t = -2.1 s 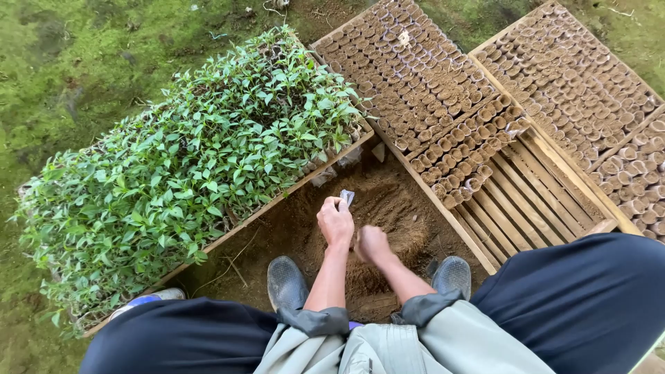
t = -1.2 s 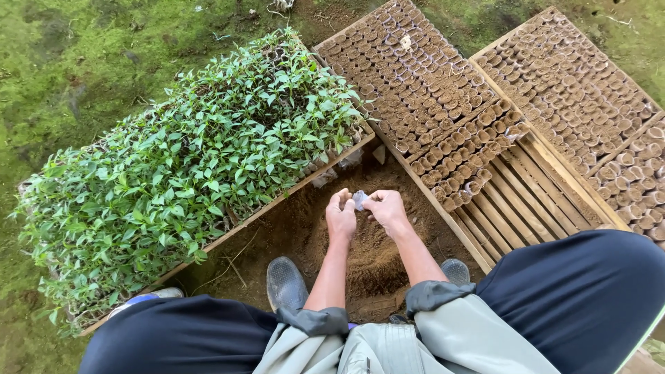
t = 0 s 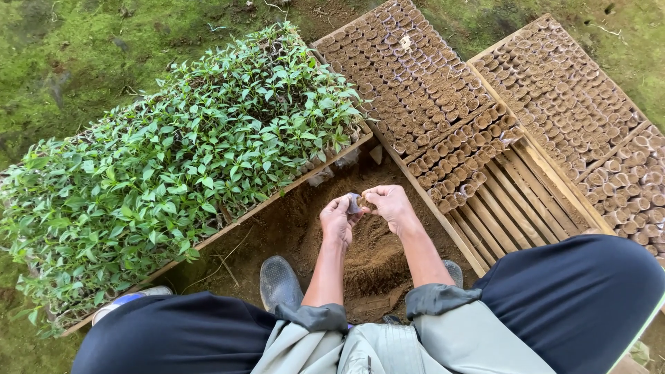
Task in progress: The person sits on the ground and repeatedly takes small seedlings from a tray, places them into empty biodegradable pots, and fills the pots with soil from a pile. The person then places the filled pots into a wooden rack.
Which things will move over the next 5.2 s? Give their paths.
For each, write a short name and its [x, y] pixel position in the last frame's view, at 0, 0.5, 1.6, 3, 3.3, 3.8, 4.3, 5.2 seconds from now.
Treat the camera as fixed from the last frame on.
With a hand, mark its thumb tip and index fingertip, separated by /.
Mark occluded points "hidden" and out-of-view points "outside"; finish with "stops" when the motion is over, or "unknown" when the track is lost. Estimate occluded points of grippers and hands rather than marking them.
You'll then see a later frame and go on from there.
small translucent plastic seedling pot: [353, 204] [353, 204] [352, 207] [332, 200] [333, 202] [334, 201] [336, 199] [340, 197]
left hand: [344, 196]/[347, 197] [345, 197]/[347, 198] [344, 200]/[345, 202] [321, 194]/[327, 187] [322, 197]/[325, 187] [324, 194]/[328, 186] [326, 195]/[331, 186] [332, 195]/[334, 183]
right hand: [367, 196]/[364, 193] [369, 196]/[364, 192] [357, 204]/[359, 206] [336, 250]/[340, 248] [349, 220]/[346, 221] [337, 192]/[345, 200] [345, 191]/[348, 196] [343, 197]/[348, 198]

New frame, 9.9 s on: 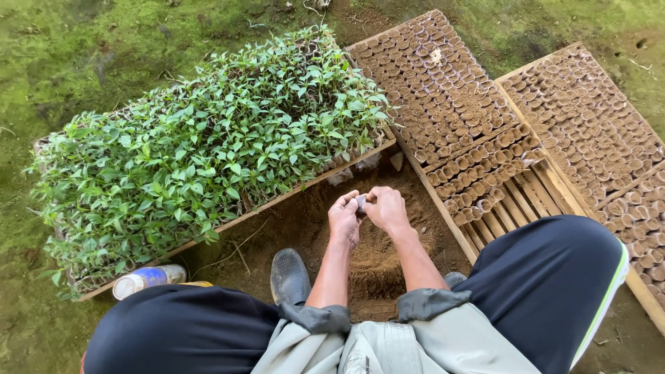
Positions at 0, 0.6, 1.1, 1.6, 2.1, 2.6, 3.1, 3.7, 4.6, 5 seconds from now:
left hand: [353, 198]/[353, 191] [349, 199]/[351, 193] [356, 198]/[354, 190] [352, 198]/[356, 194] [351, 197]/[354, 194] [352, 197]/[354, 194] [349, 197]/[353, 192] [351, 195]/[353, 191] [348, 196]/[350, 194] [337, 200]/[342, 199]
right hand: [365, 207]/[365, 204] [372, 200]/[370, 198] [362, 206]/[362, 205] [366, 200]/[364, 200] [370, 207]/[362, 203] [374, 201]/[366, 193] [372, 199]/[364, 194] [372, 204]/[361, 199] [359, 213]/[360, 209] [372, 200]/[376, 193]

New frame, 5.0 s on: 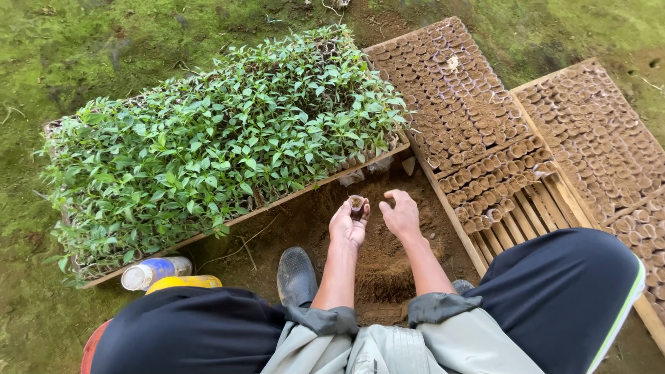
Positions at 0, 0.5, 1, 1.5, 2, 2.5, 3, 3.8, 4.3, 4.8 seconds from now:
small translucent plastic seedling pot: [356, 207] [357, 205] [359, 201] [360, 203] [362, 205] [365, 205] [366, 203] [365, 205] [362, 202] [371, 203]
left hand: [345, 201]/[350, 200] [345, 199]/[352, 199] [349, 195]/[354, 189] [346, 195]/[352, 190] [351, 196]/[354, 191] [355, 195]/[358, 191] [357, 195]/[360, 190] [353, 198]/[361, 195] [349, 194]/[359, 192] [358, 194]/[368, 193]
right hand: [381, 204]/[385, 196] [366, 206]/[373, 185] [360, 249]/[359, 241] [380, 210]/[379, 210] [378, 201]/[375, 196] [385, 202]/[378, 195] [386, 202]/[379, 193] [396, 202]/[400, 195] [368, 225]/[370, 210] [360, 255]/[360, 255]

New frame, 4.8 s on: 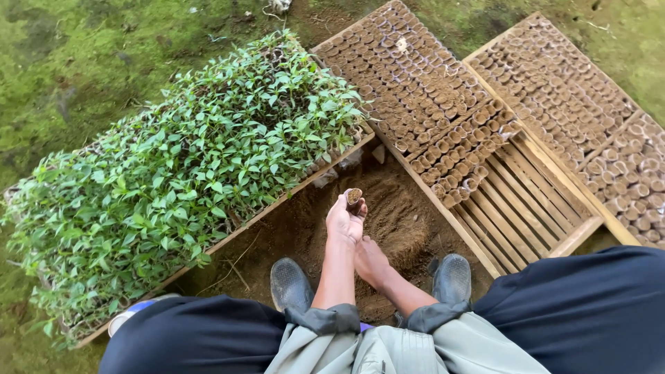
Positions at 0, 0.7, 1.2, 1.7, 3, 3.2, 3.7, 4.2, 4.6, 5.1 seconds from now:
small translucent plastic seedling pot: [353, 201] [366, 206] [356, 213] [355, 212] [344, 203] stops
left hand: [338, 195]/[348, 191] [361, 198]/[363, 195] [342, 205]/[350, 204] [341, 205]/[349, 202] [332, 197]/[337, 192] [331, 197]/[337, 192] [335, 198]/[341, 194] [338, 198]/[343, 193] [336, 200]/[342, 194] [331, 204]/[337, 198]
right hand: [354, 253]/[355, 253] [370, 205]/[376, 194] [380, 202]/[379, 202] [371, 203]/[366, 200] [347, 246]/[358, 243] [354, 246]/[359, 247] [360, 196]/[357, 191] [352, 194]/[359, 188] [352, 194]/[355, 195] [346, 192]/[352, 192]

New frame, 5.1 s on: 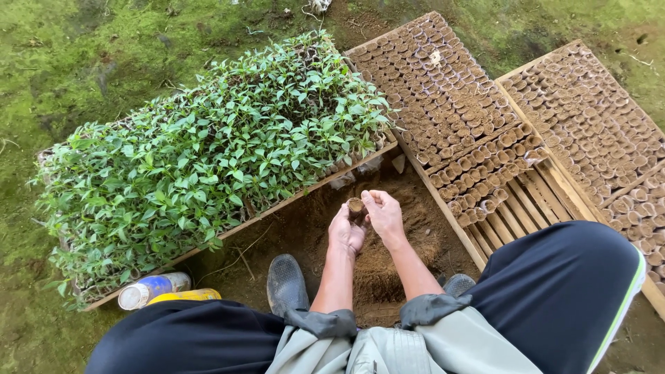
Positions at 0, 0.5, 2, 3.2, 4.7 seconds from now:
small translucent plastic seedling pot: [356, 210] [355, 207] [485, 184] hidden hidden
left hand: [344, 204]/[351, 199] [341, 202]/[351, 198] [450, 201]/[431, 196] [420, 215]/[414, 213] [368, 202]/[370, 204]
right hand: [361, 194]/[366, 195] [356, 201]/[365, 197] [487, 179]/[486, 171] [512, 174]/[512, 169] [392, 182]/[393, 170]

